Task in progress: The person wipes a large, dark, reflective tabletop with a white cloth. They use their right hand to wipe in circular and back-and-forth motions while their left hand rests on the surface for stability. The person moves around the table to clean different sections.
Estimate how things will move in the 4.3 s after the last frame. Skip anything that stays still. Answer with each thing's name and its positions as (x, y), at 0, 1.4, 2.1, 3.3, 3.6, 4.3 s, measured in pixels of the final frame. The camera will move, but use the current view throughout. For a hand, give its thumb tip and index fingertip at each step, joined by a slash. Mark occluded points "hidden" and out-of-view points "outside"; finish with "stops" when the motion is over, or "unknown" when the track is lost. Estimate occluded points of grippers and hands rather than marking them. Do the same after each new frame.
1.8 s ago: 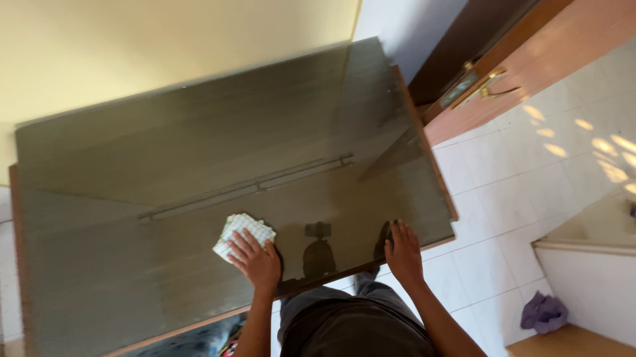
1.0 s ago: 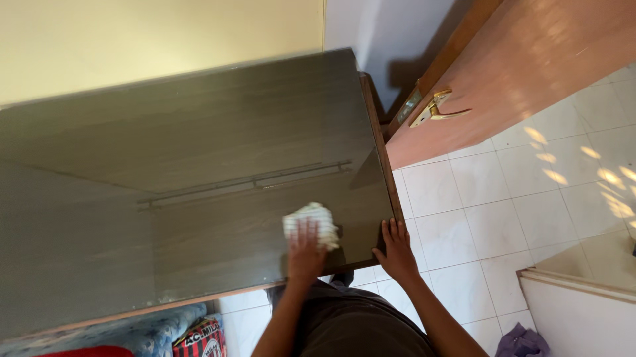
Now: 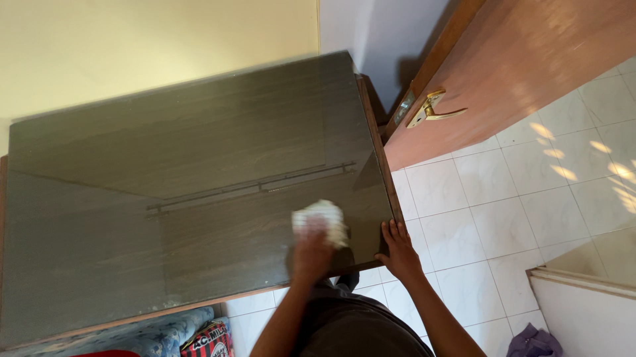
white checked cloth: (319, 224) (238, 226) (281, 211) (338, 225) (363, 166) (354, 152)
left hand: (331, 244)/(323, 221) (263, 228)/(239, 217) (298, 230)/(283, 209) (292, 230)/(259, 202) (296, 249)/(259, 202) (293, 249)/(257, 201)
right hand: (376, 257)/(385, 222) (376, 257)/(385, 222) (375, 258)/(384, 223) (332, 251)/(330, 226) (347, 187)/(355, 168) (342, 177)/(341, 160)

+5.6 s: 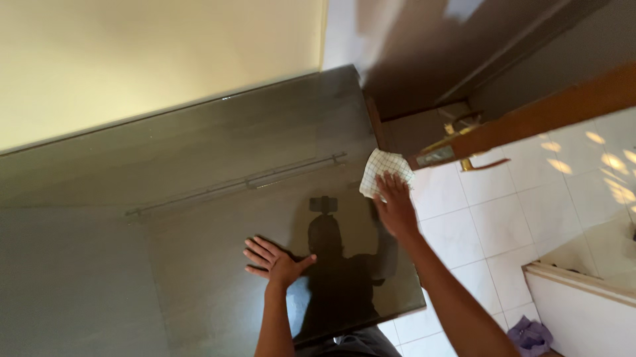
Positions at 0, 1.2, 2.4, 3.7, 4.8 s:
white checked cloth: (386, 175) (371, 136) (410, 215) (349, 163) (382, 187)
left hand: (317, 258)/(255, 240) (318, 260)/(254, 241) (293, 240)/(252, 241) (310, 254)/(254, 242) (310, 253)/(252, 243)
right hand: (372, 204)/(373, 183) (348, 164)/(348, 150) (400, 240)/(399, 225) (332, 191)/(323, 179) (358, 214)/(352, 200)

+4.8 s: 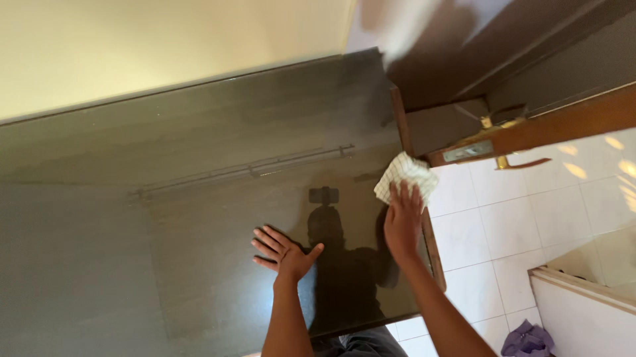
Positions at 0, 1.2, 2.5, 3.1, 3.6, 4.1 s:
white checked cloth: (405, 181) (395, 183) (316, 96) (399, 248) (334, 307) (198, 327)
left hand: (322, 245)/(263, 231) (313, 238)/(261, 231) (326, 250)/(266, 234) (303, 243)/(265, 231) (346, 329)/(346, 299) (233, 324)/(204, 312)
right hand: (378, 208)/(372, 193) (383, 208)/(377, 190) (313, 121)/(305, 108) (378, 275)/(380, 255) (369, 341)/(373, 318) (373, 345)/(378, 321)

